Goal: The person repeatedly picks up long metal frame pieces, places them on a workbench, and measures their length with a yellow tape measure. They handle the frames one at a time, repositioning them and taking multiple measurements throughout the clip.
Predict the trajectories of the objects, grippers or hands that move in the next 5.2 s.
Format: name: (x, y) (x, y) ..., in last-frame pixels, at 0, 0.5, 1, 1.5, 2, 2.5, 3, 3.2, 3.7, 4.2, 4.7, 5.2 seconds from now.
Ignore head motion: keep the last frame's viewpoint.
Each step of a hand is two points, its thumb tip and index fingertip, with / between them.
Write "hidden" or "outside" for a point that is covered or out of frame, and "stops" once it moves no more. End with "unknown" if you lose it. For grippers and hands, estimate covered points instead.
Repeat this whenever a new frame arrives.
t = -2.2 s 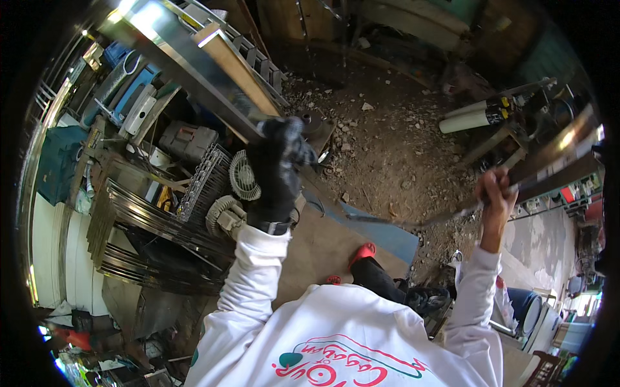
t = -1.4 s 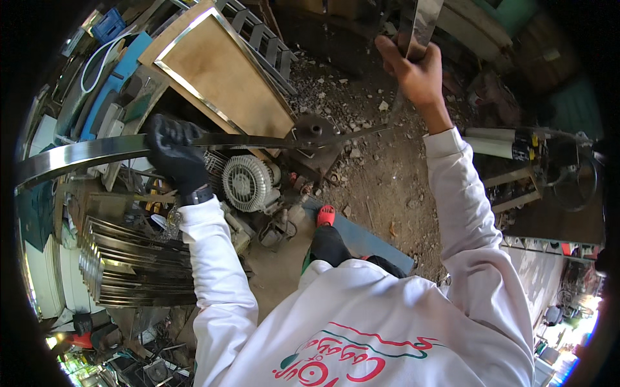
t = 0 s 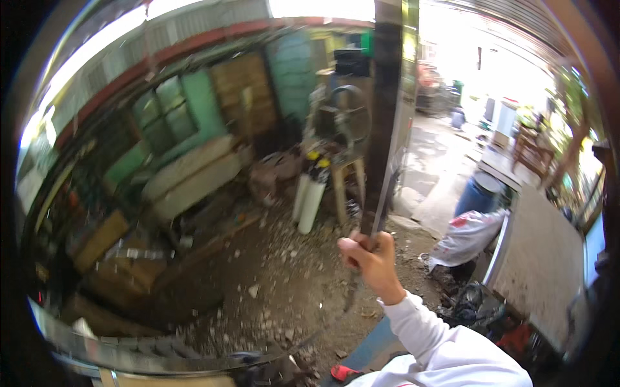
rectangular stainless steel frame: (242, 261) (518, 228) (571, 272) (560, 274) (555, 280) (552, 285) (567, 279) (565, 284) (570, 280) stops
yellow and black tape measure: hidden hidden (576, 317) (576, 317) (576, 317) (576, 317) (575, 320) (573, 326) (547, 344) (539, 355) (541, 350) (544, 342)
left hand: (224, 359)/(233, 360) (439, 302)/(439, 311) (547, 276)/(544, 280) (534, 282)/(533, 285) (533, 272)/(530, 272) (542, 291)/(541, 282) (540, 338)/(542, 334) (542, 335)/(543, 331) (543, 342)/(543, 342) (536, 348)/(534, 349) (535, 343)/(531, 345) (539, 340)/(536, 341)
right hand: (332, 239)/(342, 253) (574, 269)/(568, 273) (558, 337)/(551, 346) (554, 328)/(549, 338) (557, 309)/(556, 317) (574, 311)/(578, 314) (579, 315)/(576, 317) (578, 323)/(572, 320) (548, 343)/(550, 335) (541, 352)/(539, 349) (545, 344)/(541, 344) (549, 336)/(543, 336)

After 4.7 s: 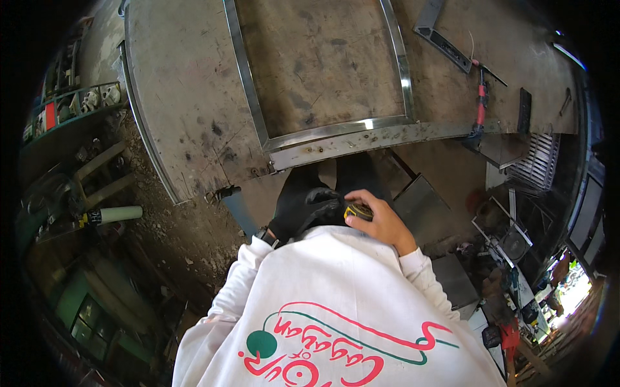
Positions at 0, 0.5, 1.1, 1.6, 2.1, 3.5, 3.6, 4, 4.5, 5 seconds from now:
yellow and black tape measure: (357, 212) (360, 190) (361, 194) hidden hidden hidden hidden (337, 244) (333, 253) (367, 248)
left hand: (331, 206)/(333, 197) (339, 193)/(341, 185) (324, 196)/(326, 180) unknown
right hand: (349, 222)/(350, 200) (352, 198)/(348, 178) (360, 199)/(349, 179) unknown

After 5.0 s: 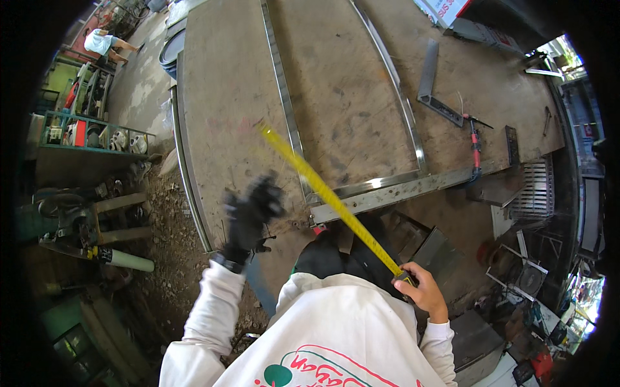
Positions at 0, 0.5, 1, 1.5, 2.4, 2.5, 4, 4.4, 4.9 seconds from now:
yellow and black tape measure: (404, 282) (399, 232) (367, 57) (341, 31) (419, 97) (429, 112) (440, 205) stops
left hand: (239, 199)/(271, 181) (343, 138)/(352, 147) (300, 105)/(275, 95) (299, 108)/(276, 95) (291, 109)/(270, 97) (289, 108)/(269, 96) (274, 90)/(269, 86) (273, 90)/(269, 87) (278, 92)/(271, 89)
right hand: (396, 284)/(398, 272) (395, 226)/(388, 216) (357, 46)/(355, 48) (332, 20)/(336, 20) (406, 84)/(403, 80) (422, 103)/(418, 96) (434, 206)/(437, 186) (435, 205)/(438, 185) (435, 202)/(442, 192)

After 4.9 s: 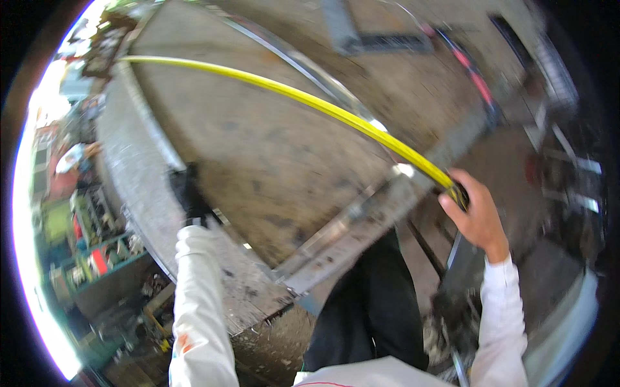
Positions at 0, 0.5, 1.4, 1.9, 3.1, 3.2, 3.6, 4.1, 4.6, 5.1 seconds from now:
yellow and black tape measure: (457, 195) (440, 274) (385, 305) (363, 315) (360, 319) (361, 318) (362, 319) (363, 313) (347, 306) (344, 307)
left hand: (191, 163)/(185, 164) (218, 167)/(204, 153) (243, 175)/(211, 145) (244, 176)/(209, 145) (245, 175)/(211, 145) (245, 174)/(211, 145) (245, 175)/(211, 145) (237, 167)/(210, 145) (229, 162)/(204, 141) (227, 161)/(203, 141)
right hand: (445, 199)/(451, 173) (436, 262)/(425, 232) (382, 295)/(380, 265) (360, 303)/(360, 274) (356, 309)/(356, 280) (357, 309)/(358, 280) (357, 310)/(359, 280) (353, 304)/(362, 278) (338, 302)/(347, 278) (336, 303)/(344, 279)

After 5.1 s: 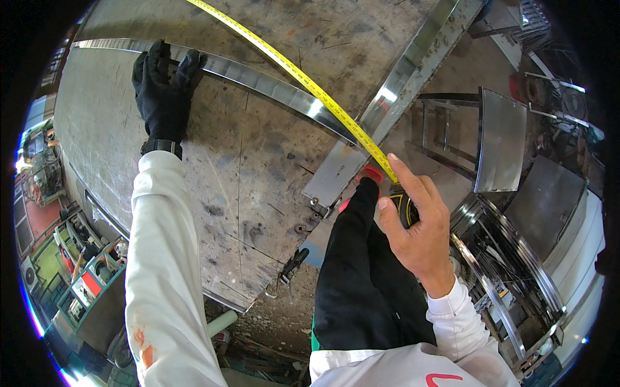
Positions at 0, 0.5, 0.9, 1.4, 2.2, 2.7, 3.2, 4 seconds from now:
rectangular stainless steel frame: (276, 29) (276, 29) (276, 29) (276, 29) (166, 1) hidden outside outside
yellow and black tape measure: (403, 205) (404, 206) (413, 200) (511, 140) hidden hidden hidden hidden
left hand: (196, 57)/(165, 45) (199, 60)/(164, 45) (193, 67)/(169, 50) (210, 58)/(179, 57) (164, 89)/(164, 96) (133, 309)/(128, 299) outside outside
right hand: (387, 205)/(394, 158) (387, 206)/(393, 159) (394, 197)/(402, 183) (484, 106)/(461, 95) unknown

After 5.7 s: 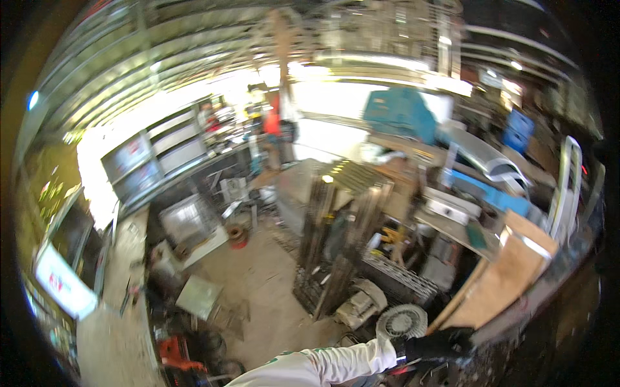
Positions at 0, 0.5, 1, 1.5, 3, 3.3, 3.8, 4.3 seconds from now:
rectangular stainless steel frame: (523, 319) (253, 196) (112, 280) (156, 325) (125, 361) (123, 359) (112, 347) (106, 339)
left hand: (463, 354)/(469, 349) (263, 341)/(265, 337) (163, 340)/(169, 346) (155, 334)/(159, 332) outside/(147, 385) (139, 383)/(145, 382) (133, 373)/(136, 374) (140, 325)/(143, 324)

